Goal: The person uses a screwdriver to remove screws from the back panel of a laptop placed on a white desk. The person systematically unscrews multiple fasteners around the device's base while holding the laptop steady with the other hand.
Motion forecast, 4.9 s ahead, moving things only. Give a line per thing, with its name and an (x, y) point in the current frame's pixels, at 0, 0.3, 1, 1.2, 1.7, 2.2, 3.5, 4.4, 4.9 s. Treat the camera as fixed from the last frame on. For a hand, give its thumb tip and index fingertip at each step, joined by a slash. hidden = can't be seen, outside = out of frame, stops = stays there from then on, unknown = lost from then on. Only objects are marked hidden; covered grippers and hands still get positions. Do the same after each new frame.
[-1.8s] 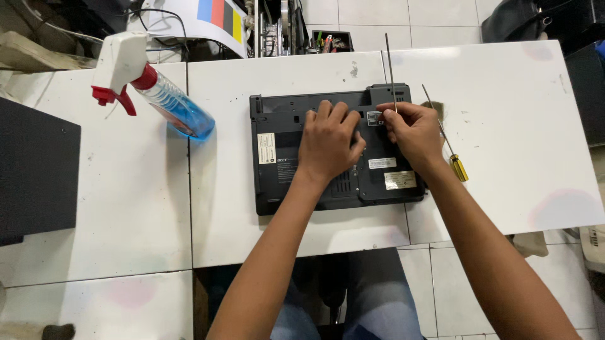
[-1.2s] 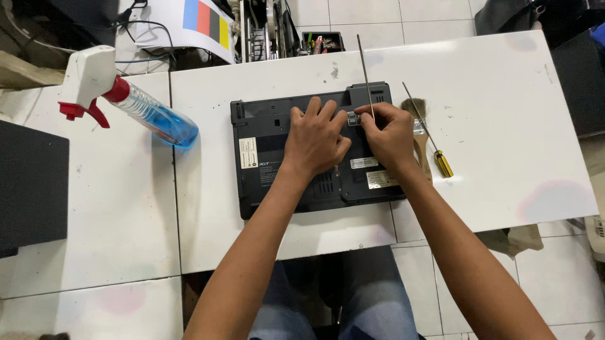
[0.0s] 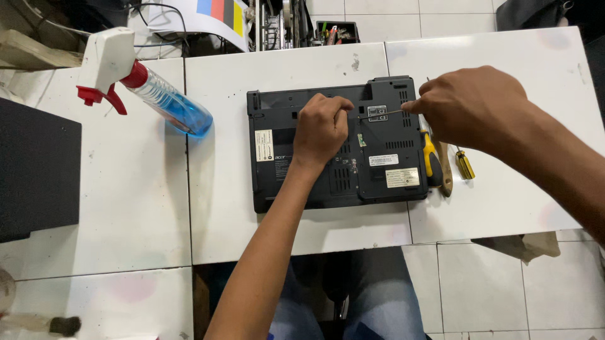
green-handled screwdriver: (402, 110) (397, 110) (404, 110) (403, 110) (404, 126) (407, 135) (403, 137) (431, 149) (441, 145)
left hand: (339, 108)/(351, 109) (345, 111)/(357, 112) (348, 115)/(352, 120) (347, 115)/(351, 122) (348, 114)/(353, 118) (358, 119)/(361, 126) (362, 125)/(370, 111) (362, 111)/(375, 100) (303, 114)/(318, 94)
right hand: (447, 107)/(403, 107) (439, 102)/(404, 112) (416, 105)/(404, 109) (435, 99)/(429, 117) (438, 119)/(409, 125) (423, 137)/(407, 135) (420, 136)/(405, 135) (463, 160)/(434, 151) (464, 158)/(451, 146)

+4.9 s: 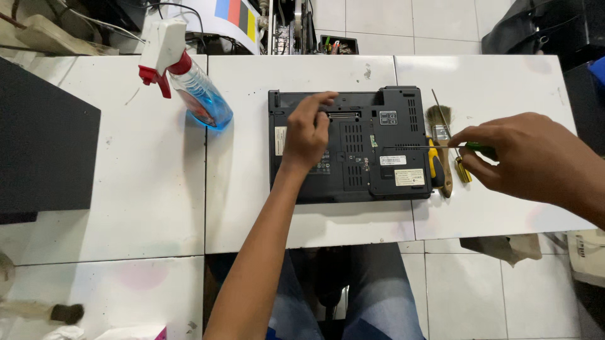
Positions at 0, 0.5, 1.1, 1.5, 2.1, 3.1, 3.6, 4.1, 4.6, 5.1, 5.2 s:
green-handled screwdriver: (446, 146) (435, 153) (419, 142) (397, 141) (396, 141) (418, 130) (372, 136) (381, 142) (385, 141) (438, 83) (403, 103)
left hand: (320, 113)/(335, 95) (320, 113)/(334, 101) (321, 116)/(333, 102) (323, 117)/(334, 102) (324, 117)/(334, 102) (385, 140)/(384, 118) (338, 135)/(337, 107) (330, 139)/(331, 112) stops
right hand: (467, 158)/(454, 147) (450, 152)/(450, 149) (439, 134)/(445, 137) (419, 132)/(431, 145) (433, 129)/(443, 140) (435, 116)/(446, 125) (387, 123)/(410, 130) (428, 135)/(412, 139) (438, 130)/(408, 130) (448, 79)/(450, 79) (426, 109)/(426, 106)

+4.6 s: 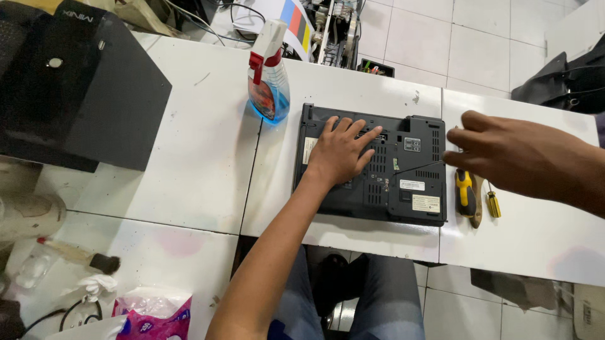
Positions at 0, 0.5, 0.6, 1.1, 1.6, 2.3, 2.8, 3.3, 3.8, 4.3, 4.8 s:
green-handled screwdriver: (441, 161) (494, 120) (453, 133) stops
thin screwdriver with small yellow handle: (490, 187) (490, 187) (490, 187) (490, 187) (491, 219) (410, 202) (412, 191) (417, 175) (426, 173) (404, 170) (410, 161)
left hand: (373, 152)/(380, 128) (373, 152)/(379, 127) (373, 152)/(380, 128) (374, 151)/(379, 127) (376, 149)/(381, 123) (376, 152)/(381, 127) (376, 151)/(380, 127) (376, 151)/(380, 127) (375, 151)/(379, 128) (375, 151)/(379, 128) (371, 160)/(390, 144)
right hand: (484, 163)/(455, 158) (496, 119)/(498, 120) (468, 143)/(468, 140) (488, 190)/(497, 184) (523, 226)/(518, 229) (492, 197)/(488, 193) (488, 187)/(484, 186) (484, 174)/(482, 174) (471, 165)/(469, 167) (450, 159)/(468, 175) (458, 174)/(468, 167)

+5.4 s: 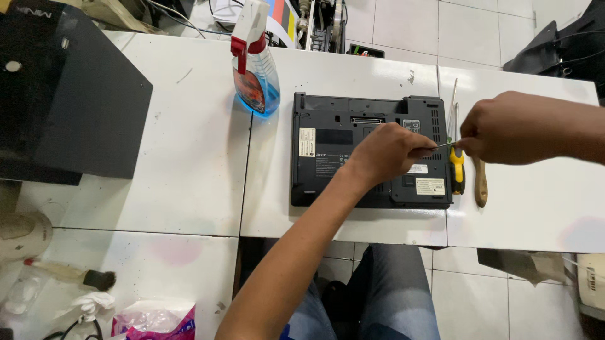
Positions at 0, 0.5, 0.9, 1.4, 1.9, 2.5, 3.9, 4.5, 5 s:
green-handled screwdriver: (450, 113) (450, 113) (450, 113) (450, 113) (450, 113) (450, 113) (465, 124) (513, 148) (466, 173)
thin screwdriver with small yellow handle: (451, 144) (450, 152) (450, 147) (444, 140) (442, 147) (474, 153) (475, 176) stops
left hand: (431, 153)/(438, 147) (359, 140)/(361, 131) (359, 140)/(361, 130) (359, 142)/(360, 132) (359, 142)/(361, 131) (358, 141)/(362, 129) stops
right hand: (456, 143)/(473, 155) (480, 136)/(471, 138) (463, 141)/(485, 161) (473, 125)/(480, 130) (452, 144)/(477, 154) (470, 169)/(480, 167) (453, 147)/(440, 135) (523, 147)/(525, 140) (475, 179)/(464, 172)

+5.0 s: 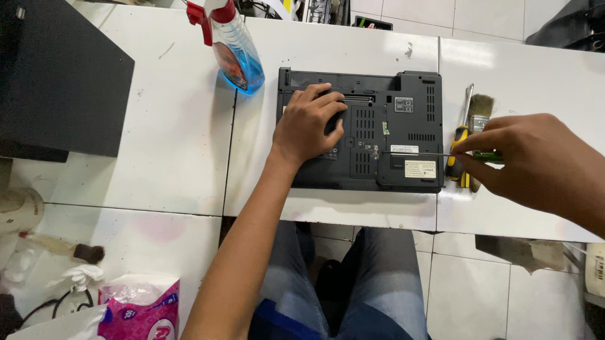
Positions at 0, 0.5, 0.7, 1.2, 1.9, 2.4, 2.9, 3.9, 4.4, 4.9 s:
green-handled screwdriver: (447, 155) (447, 152) (450, 146) (451, 140) (450, 137) (447, 132) (448, 131) (453, 131) (454, 126) (422, 123)
right hand: (462, 162)/(452, 155) (468, 159)/(474, 160) (469, 150)/(467, 148) (470, 138)/(472, 138) (472, 133)/(474, 134) (465, 128)/(467, 128) (463, 128)/(472, 129) (471, 126)/(480, 126) (472, 118)/(483, 124) (464, 108)/(466, 116)

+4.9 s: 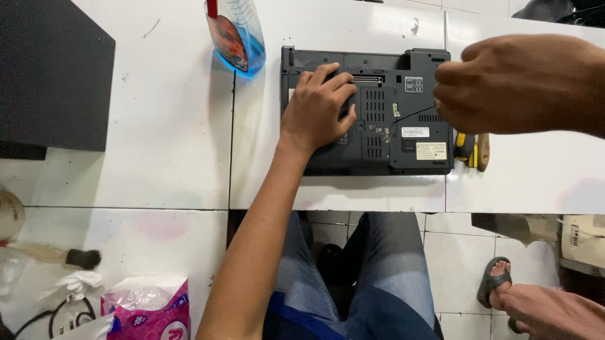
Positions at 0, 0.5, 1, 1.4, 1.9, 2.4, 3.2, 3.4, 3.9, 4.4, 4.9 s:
green-handled screwdriver: (436, 106) (460, 105) (432, 108) (450, 109) (441, 103) (445, 110) (432, 104) (438, 102) (449, 83) (444, 92) (446, 89)
left hand: (352, 105)/(353, 90) (352, 105)/(352, 91) (353, 105)/(352, 91) (354, 105)/(352, 91) (353, 106)/(352, 92) (353, 106)/(352, 94) (351, 107)/(351, 95) (353, 107)/(358, 92) (422, 107)/(425, 111) (427, 110)/(427, 104) (423, 116)/(411, 111)
right hand: (475, 89)/(478, 96) (489, 102)/(476, 93) (471, 79)/(476, 97) (457, 104)/(472, 109) (473, 83)/(477, 96) (444, 106)/(450, 110) (453, 79)/(477, 100) (458, 80)/(473, 95) (427, 78)/(455, 57) (473, 74)/(490, 98) (461, 78)/(461, 80)

